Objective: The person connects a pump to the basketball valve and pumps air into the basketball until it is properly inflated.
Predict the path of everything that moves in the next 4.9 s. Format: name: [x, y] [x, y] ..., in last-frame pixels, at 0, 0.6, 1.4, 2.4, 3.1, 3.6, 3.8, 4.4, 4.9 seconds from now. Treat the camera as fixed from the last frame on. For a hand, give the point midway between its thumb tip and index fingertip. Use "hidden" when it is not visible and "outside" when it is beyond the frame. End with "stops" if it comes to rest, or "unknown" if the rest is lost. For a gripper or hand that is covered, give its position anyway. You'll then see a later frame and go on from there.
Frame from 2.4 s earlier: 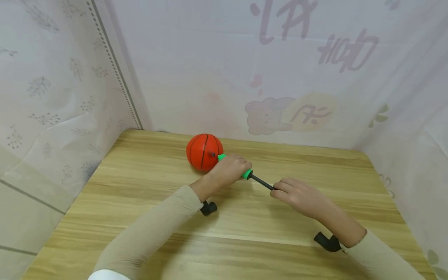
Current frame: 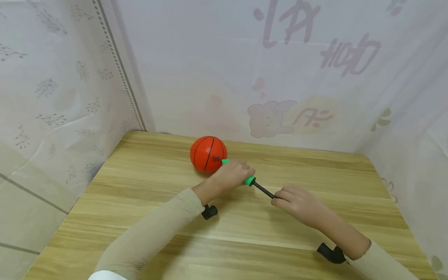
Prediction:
right hand: [269, 204] [274, 208] [260, 196] [257, 193] [279, 210] [268, 200] [259, 194] [272, 204] [278, 206]

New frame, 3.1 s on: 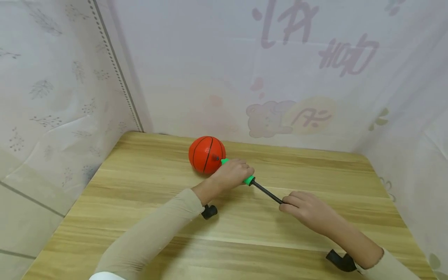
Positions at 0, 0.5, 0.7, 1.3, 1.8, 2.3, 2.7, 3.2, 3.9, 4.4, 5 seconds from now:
small orange basketball: [207, 155] [207, 155] [207, 155] [207, 155] [207, 155] [207, 155] [207, 155] [207, 155] [207, 155] [213, 163] [215, 164]
green hand pump: [239, 173] [240, 173] [241, 173] [240, 172] [240, 172] [240, 173] [241, 174] [241, 173] [244, 176] [255, 177] [254, 174]
left hand: [242, 181] [242, 180] [243, 180] [241, 181] [243, 181] [243, 181] [242, 183] [242, 182] [248, 183] [243, 168] [223, 164]
right hand: [278, 211] [267, 201] [258, 195] [271, 205] [277, 207] [257, 191] [270, 206] [279, 211] [261, 191] [274, 189] [268, 188]

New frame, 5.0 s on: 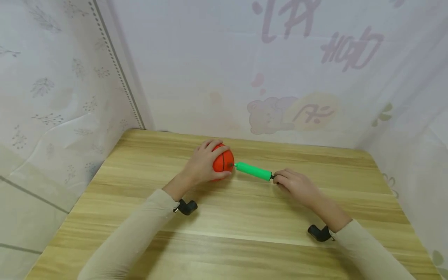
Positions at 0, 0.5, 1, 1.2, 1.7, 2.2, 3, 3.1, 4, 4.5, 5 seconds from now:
green hand pump: [255, 171] [255, 171] [256, 171] [257, 172] [259, 171] [261, 172] [262, 174] [262, 174] [265, 173] stops
right hand: [269, 185] [251, 169] [232, 168] [232, 169] [235, 173] [238, 175] [240, 176] [240, 176] [243, 176] stops

